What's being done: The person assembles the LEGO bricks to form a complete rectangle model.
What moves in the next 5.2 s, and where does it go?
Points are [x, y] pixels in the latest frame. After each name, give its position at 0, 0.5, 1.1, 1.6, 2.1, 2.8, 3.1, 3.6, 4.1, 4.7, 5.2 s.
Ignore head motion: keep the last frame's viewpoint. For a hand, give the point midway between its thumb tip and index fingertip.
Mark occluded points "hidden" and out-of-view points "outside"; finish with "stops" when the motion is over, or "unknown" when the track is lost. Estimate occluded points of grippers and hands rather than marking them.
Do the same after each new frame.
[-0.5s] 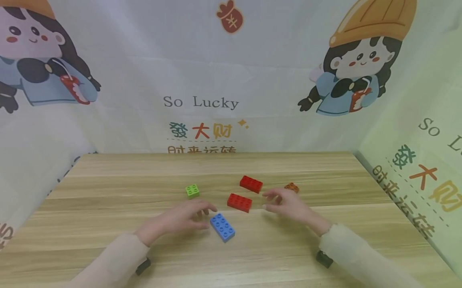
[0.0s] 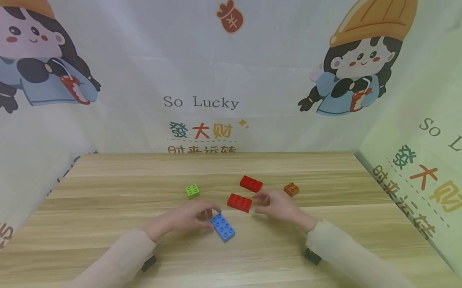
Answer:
blue 2x4 brick: [223, 227] [223, 227] [224, 225] [224, 222] [225, 218] [228, 215] stops
red 2x4 brick: [240, 202] [239, 202] [243, 204] [250, 207] [255, 210] [254, 213] stops
right hand: [246, 200] [242, 201] [246, 200] [252, 201] [257, 204] [256, 207] [256, 207] [256, 207] [255, 207] [256, 203] [253, 183]

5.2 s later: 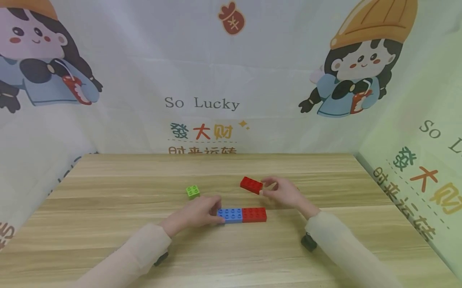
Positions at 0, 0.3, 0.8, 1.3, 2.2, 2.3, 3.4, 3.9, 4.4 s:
red 2x4 brick: [251, 185] [251, 185] [252, 185] [251, 185] [253, 187] [253, 187] [256, 197] [253, 205] [245, 211]
right hand: [253, 184] [252, 180] [251, 181] [249, 183] [251, 184] [251, 184] [255, 193] [252, 200] [246, 204]

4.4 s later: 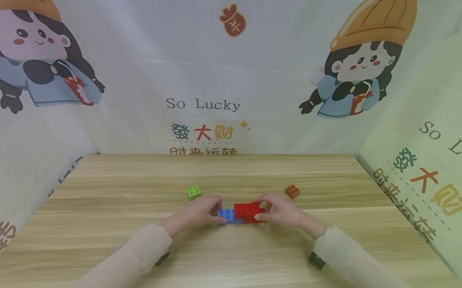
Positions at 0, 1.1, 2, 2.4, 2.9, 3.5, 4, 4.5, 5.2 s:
left hand: [218, 211] [219, 211] [229, 206] stops

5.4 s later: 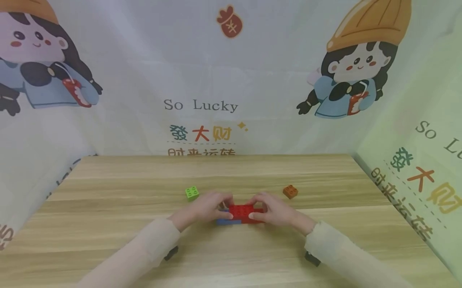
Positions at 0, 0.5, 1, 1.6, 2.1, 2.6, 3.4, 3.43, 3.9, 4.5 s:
orange 2x2 brick: [290, 191] [290, 191] [290, 191] [290, 191] [290, 192] [290, 191] [291, 192] [291, 192] [289, 197] [279, 207]
right hand: [242, 206] [242, 205] [252, 194] [277, 184] [282, 187] [280, 186] [280, 189] [280, 190] [278, 195] [270, 203]

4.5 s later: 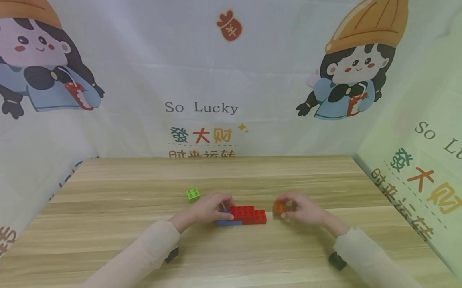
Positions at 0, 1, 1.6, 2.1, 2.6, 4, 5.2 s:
orange 2x2 brick: [279, 207] [263, 212] stops
right hand: [270, 204] [254, 208] [252, 207] [251, 206] stops

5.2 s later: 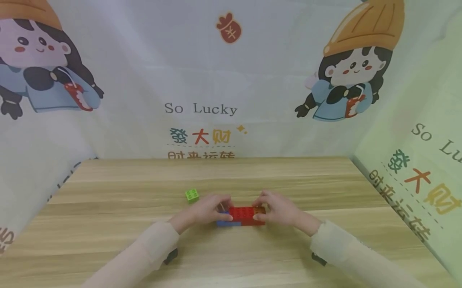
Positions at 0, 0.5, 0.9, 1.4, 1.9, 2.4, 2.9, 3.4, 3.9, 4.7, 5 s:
lime green 2x2 brick: [192, 195] [192, 195] [192, 195] [192, 195] [192, 194] [192, 195] [200, 198] [212, 204] [220, 209] [223, 212] [223, 213]
left hand: [228, 209] [227, 207] [202, 189] [193, 190] [192, 191] [191, 192] [198, 195] [209, 202] [217, 205] [219, 208] [221, 206]

